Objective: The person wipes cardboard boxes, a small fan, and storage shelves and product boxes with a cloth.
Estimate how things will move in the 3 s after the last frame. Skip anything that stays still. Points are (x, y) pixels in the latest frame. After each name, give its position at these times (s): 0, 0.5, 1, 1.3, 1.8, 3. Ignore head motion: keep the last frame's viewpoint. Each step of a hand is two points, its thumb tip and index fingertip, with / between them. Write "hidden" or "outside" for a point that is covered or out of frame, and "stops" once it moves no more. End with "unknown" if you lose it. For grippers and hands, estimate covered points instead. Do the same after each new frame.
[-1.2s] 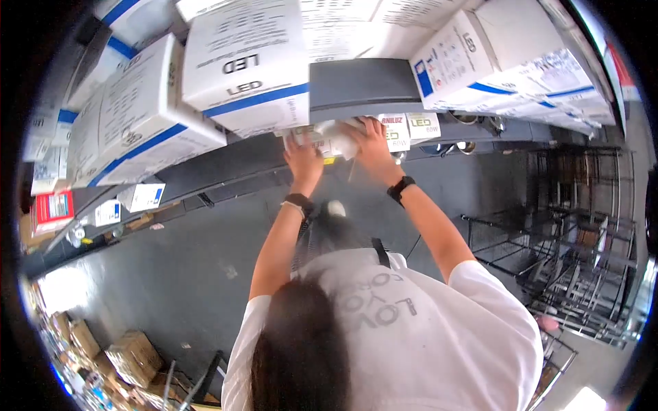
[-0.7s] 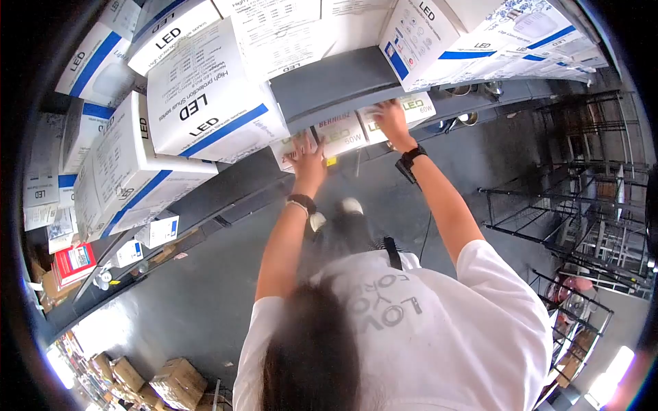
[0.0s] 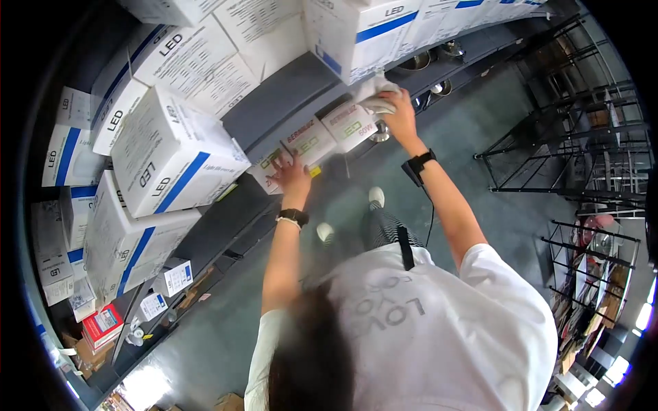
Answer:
white cleaning cloth: (376, 95) (393, 79) (408, 89) (408, 95) (400, 106) (294, 226)
left hand: (306, 169)/(295, 150) (379, 132)/(372, 104) (377, 126)/(369, 107) (371, 128)/(370, 107) (370, 128)/(368, 106) (278, 230)/(268, 215)
right hand: (383, 110)/(380, 95) (398, 91)/(407, 72) (403, 95)/(400, 82) (392, 108)/(383, 95) (411, 120)/(406, 100) (295, 231)/(286, 217)

